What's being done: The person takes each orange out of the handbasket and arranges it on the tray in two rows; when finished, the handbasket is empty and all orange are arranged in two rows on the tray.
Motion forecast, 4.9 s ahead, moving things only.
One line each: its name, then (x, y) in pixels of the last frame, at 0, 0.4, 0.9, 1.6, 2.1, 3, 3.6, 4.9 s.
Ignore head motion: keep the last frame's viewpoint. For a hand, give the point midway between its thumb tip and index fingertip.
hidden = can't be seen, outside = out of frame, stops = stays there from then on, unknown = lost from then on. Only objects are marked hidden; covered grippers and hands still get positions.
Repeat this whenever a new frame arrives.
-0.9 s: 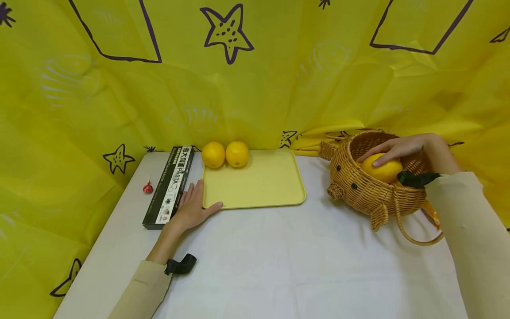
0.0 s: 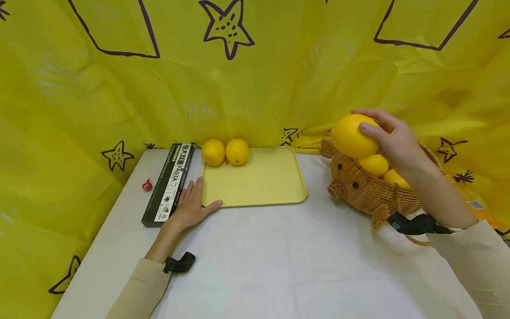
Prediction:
orange: (355, 136) (329, 143) (298, 138) (267, 141) (260, 149) stops
right hand: (363, 118) (333, 124) (300, 125) (269, 130) (262, 138) (261, 138) (286, 164) (338, 174)

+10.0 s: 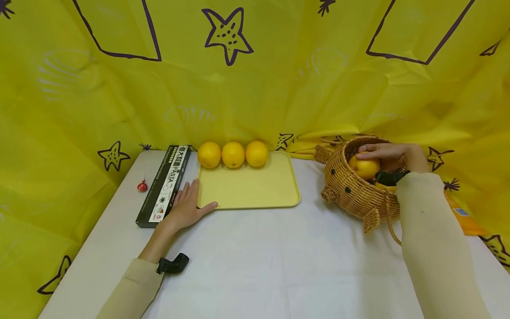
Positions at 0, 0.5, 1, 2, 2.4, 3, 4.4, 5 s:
orange: (367, 166) (365, 164) (365, 163) (365, 151) (355, 134) (338, 100) (280, 129) (275, 139)
right hand: (362, 159) (361, 156) (361, 155) (365, 138) unknown

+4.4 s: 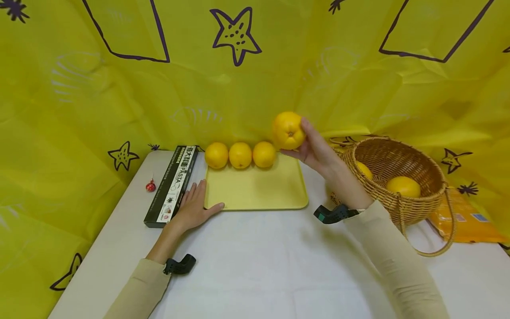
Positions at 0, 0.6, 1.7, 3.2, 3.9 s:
orange: (288, 130) (283, 141) (290, 145) (287, 154) (291, 157)
right hand: (295, 118) (288, 129) (294, 134) (289, 141) (300, 145)

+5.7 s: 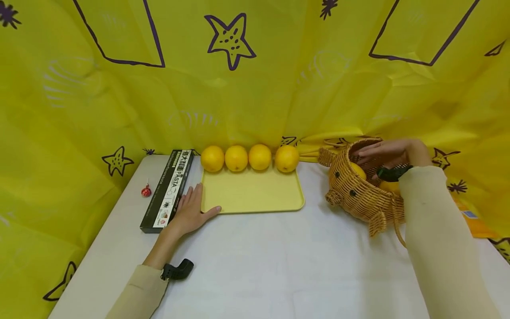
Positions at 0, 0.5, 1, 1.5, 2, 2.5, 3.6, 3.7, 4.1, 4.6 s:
orange: (358, 171) (358, 171) (358, 171) (358, 172) (358, 173) (359, 172) (380, 151) (384, 142) (393, 127) (336, 174)
right hand: (364, 153) (358, 159) (355, 160) unknown

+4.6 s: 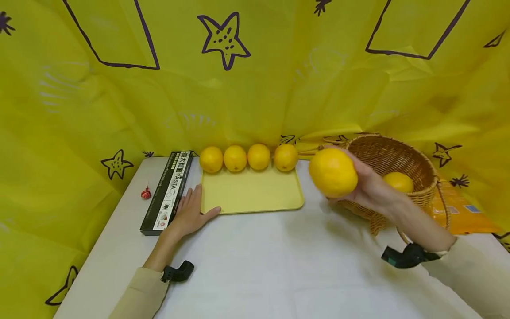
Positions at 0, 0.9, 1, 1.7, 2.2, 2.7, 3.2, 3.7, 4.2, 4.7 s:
orange: (333, 172) (273, 190) (266, 189) (215, 174) (210, 179) stops
right hand: (336, 159) (274, 183) (266, 182) (213, 171) (208, 174) (205, 175) (205, 176) (210, 176) (283, 189) (320, 189)

